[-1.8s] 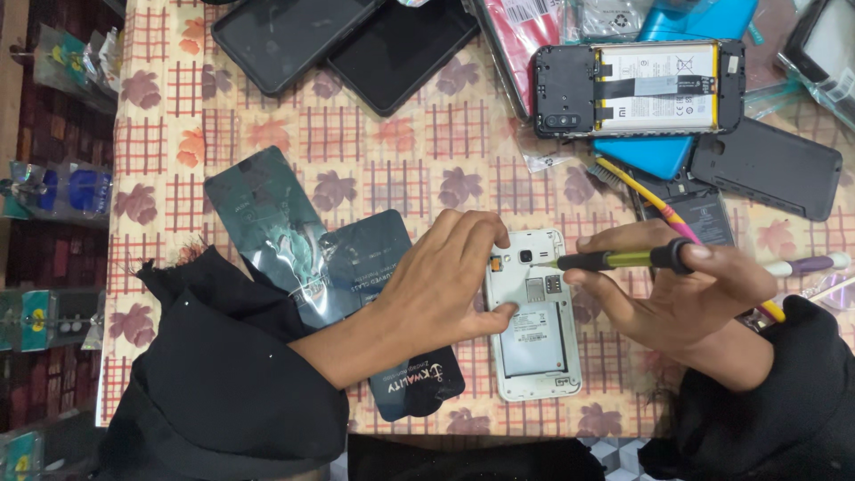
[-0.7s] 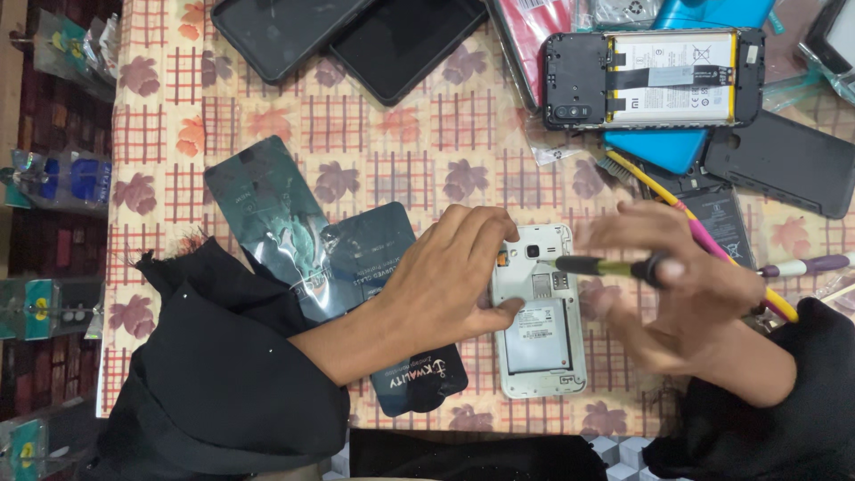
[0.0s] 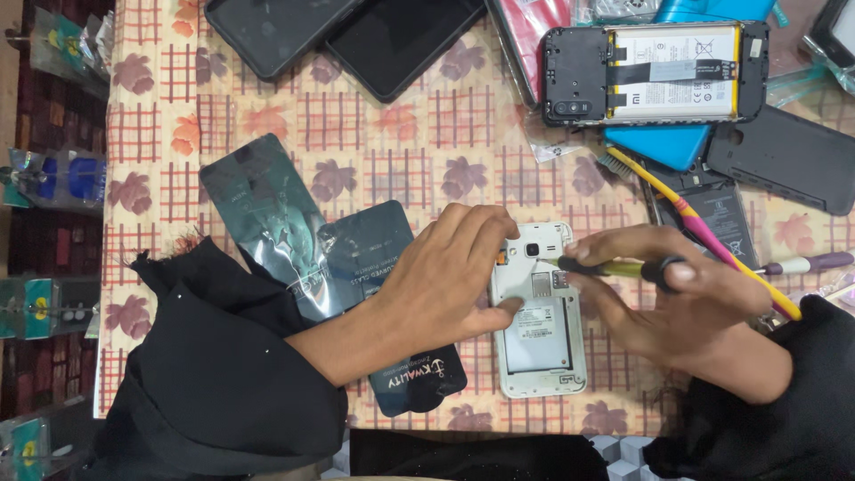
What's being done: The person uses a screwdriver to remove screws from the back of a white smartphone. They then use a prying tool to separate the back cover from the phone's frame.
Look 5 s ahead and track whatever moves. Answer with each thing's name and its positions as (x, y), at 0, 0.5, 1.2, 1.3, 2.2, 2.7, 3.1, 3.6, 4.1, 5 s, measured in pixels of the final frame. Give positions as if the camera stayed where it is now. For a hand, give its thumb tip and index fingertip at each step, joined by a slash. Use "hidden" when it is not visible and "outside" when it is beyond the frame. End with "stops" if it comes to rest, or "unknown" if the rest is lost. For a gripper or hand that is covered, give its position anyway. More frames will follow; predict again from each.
black and yellow-green screwdriver: (617, 269) (611, 266) (584, 291) (600, 281) (662, 251) (635, 246) (637, 234) (637, 230) (641, 223) (621, 253)
left hand: (511, 312)/(505, 234) (513, 308)/(509, 234) (512, 307)/(506, 232) (514, 309)/(507, 233) (513, 308)/(508, 233) (512, 307)/(507, 232) (512, 306)/(507, 231) (512, 308)/(505, 231) (512, 308)/(506, 231) (516, 308)/(501, 196)
right hand: (572, 286)/(658, 253) (569, 294)/(656, 257) (561, 304)/(613, 298) (571, 290)/(630, 280) (623, 261)/(713, 235) (602, 253)/(676, 240) (595, 249)/(683, 217) (597, 241)/(663, 220) (588, 235)/(672, 208) (579, 257)/(662, 240)

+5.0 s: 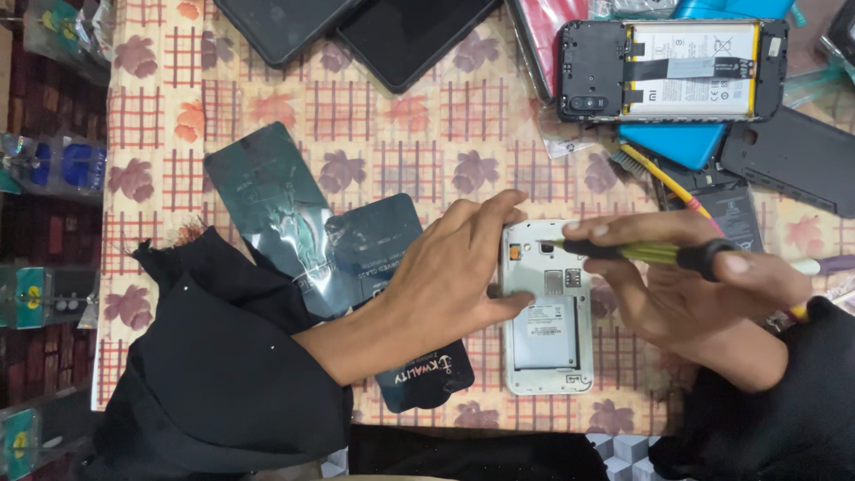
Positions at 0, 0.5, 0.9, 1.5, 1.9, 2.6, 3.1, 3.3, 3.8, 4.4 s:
black and yellow-green screwdriver: (639, 253) (596, 231) (594, 232) (585, 226) (564, 199) (572, 213) (559, 223) (562, 215) (559, 217) (559, 224)
left hand: (526, 306)/(514, 193) (527, 305)/(502, 165) (527, 306)/(505, 172) (526, 305)/(508, 173) (528, 303)/(508, 173) (529, 304)/(512, 176) (526, 308)/(509, 178) (528, 307)/(510, 179) (527, 309)/(508, 183) (527, 310)/(508, 187)
right hand: (593, 255)/(685, 239) (561, 235)/(641, 217) (560, 235)/(630, 219) (546, 246)/(613, 212) (551, 235)/(598, 177) (550, 239)/(613, 191) (541, 257)/(596, 217) (550, 236)/(599, 194) (540, 245)/(592, 204) (543, 243)/(590, 216)

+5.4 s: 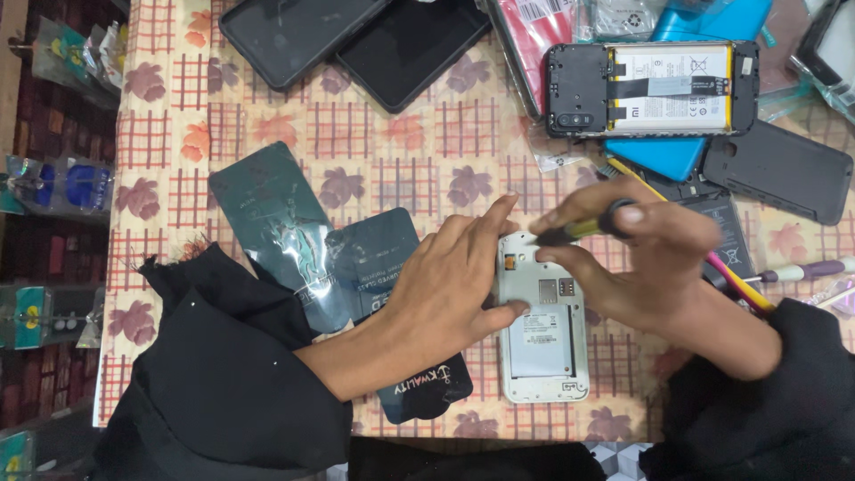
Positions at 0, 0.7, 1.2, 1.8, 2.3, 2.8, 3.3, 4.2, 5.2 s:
black and yellow-green screwdriver: (583, 228) (609, 375) (599, 379) (588, 393) (587, 395) (578, 397) (582, 396) (579, 384) (587, 393)
white smartphone: (542, 317) (519, 274) stops
left hand: (521, 315)/(502, 196) (498, 273)/(486, 175) (500, 273)/(483, 170) (501, 274)/(482, 172) (500, 272)/(483, 175) (499, 270)/(482, 174) (499, 270)/(484, 174) (498, 274)/(483, 181) (497, 274)/(490, 191)
right hand: (546, 255)/(622, 211) (647, 378)/(591, 359) (654, 389)/(584, 362) (642, 430)/(588, 374) (641, 428)/(584, 386) (601, 437)/(612, 418) (630, 437)/(577, 390) (613, 404)/(571, 370) (631, 424)/(563, 397)

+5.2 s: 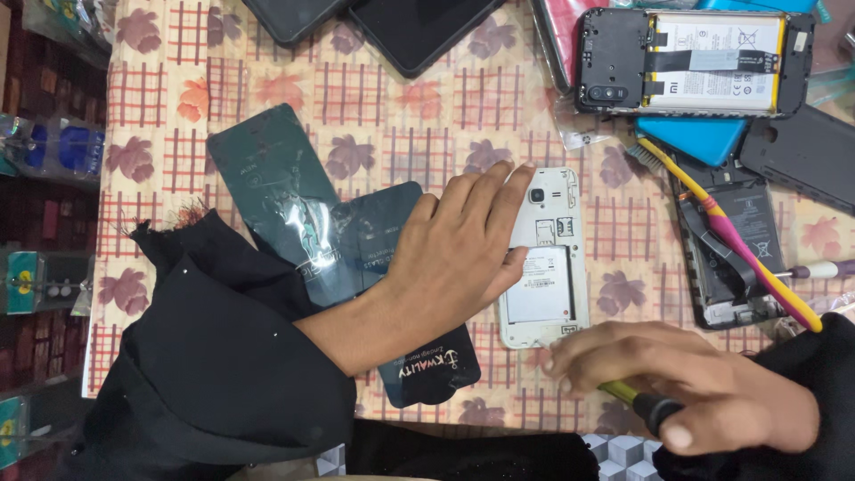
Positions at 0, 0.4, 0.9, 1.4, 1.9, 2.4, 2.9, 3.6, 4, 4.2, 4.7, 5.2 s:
black and yellow-green screwdriver: (611, 386) (609, 384) (659, 378) (632, 373) (638, 378) (636, 384) (637, 375) (626, 381) (625, 384) (621, 376) (639, 379) (645, 410)
left hand: (517, 256)/(518, 166) (519, 255)/(518, 168) (521, 255)/(520, 169) (518, 255)/(520, 169) (522, 254)/(522, 168) (520, 258)/(523, 169) (518, 255)/(521, 169) (505, 254)/(510, 164) (569, 331)/(564, 209) (545, 349)/(586, 267) (547, 361)/(588, 291) (558, 364)/(600, 298)
right hand: (659, 422)/(583, 389) (671, 420)/(596, 381) (722, 397)/(622, 373) (688, 397)/(611, 368) (701, 411)/(613, 370) (671, 416)/(637, 387) (622, 392)/(669, 400) (659, 408)/(683, 394) (641, 419)/(619, 367) (654, 403)/(647, 389) (709, 415)/(684, 393) (642, 406)/(648, 399)

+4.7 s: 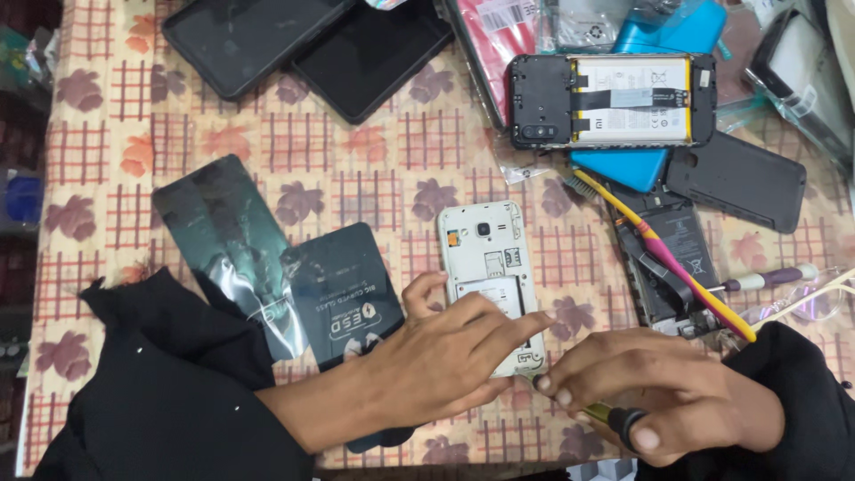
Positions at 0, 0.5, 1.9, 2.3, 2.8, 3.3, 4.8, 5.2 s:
black and yellow-green screwdriver: (588, 408) (596, 438) (602, 430) (605, 413) (593, 407) (598, 429) (618, 390) (618, 401)
left hand: (509, 392)/(540, 320) (520, 394)/(551, 326) (533, 388)/(552, 329) (523, 363)/(557, 330) (525, 396)/(549, 330) (515, 401)/(552, 326) (511, 370)/(554, 332) (516, 369)/(553, 336)
right hand: (652, 438)/(628, 419) (594, 434)/(598, 426) (641, 441)/(599, 416) (664, 436)/(584, 399) (562, 435)/(610, 421) (658, 453)/(586, 415) (619, 410)/(584, 376) (684, 419)/(583, 383)

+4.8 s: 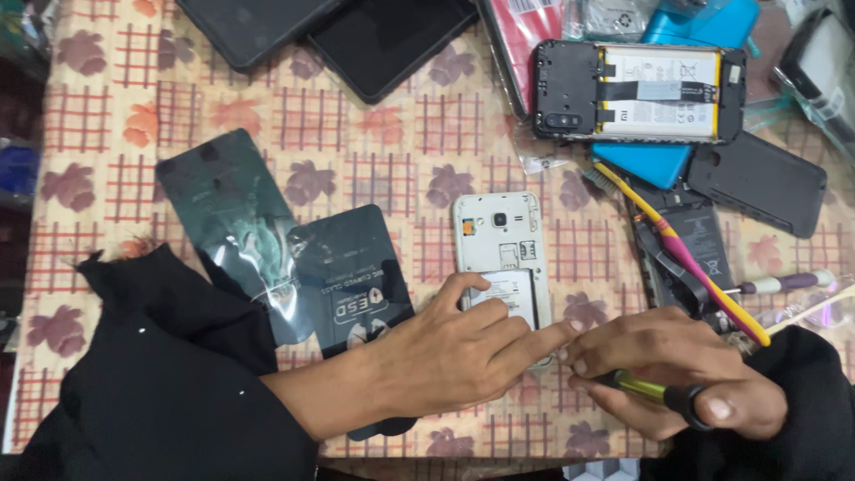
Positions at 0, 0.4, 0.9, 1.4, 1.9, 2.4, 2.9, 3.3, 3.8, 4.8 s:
black and yellow-green screwdriver: (635, 385) (633, 396) (634, 391) (629, 400) (638, 383) (634, 387) (631, 388) (636, 382) (641, 360) (627, 390)
left hand: (520, 361)/(568, 324) (525, 360)/(567, 327) (528, 378)/(562, 329) (531, 369)/(570, 314) (536, 380)/(566, 309) (530, 363)/(569, 314) (533, 376)/(568, 317) (537, 393)/(554, 293) (533, 394)/(553, 290) (492, 369)/(560, 279)
right hand: (635, 405)/(599, 369) (705, 417)/(594, 377) (706, 414)/(596, 375) (628, 411)/(618, 381) (637, 409)/(656, 391) (648, 409)/(654, 392) (624, 408)/(632, 377) (610, 397)/(685, 396) (602, 380)/(609, 355) (698, 403)/(598, 383)

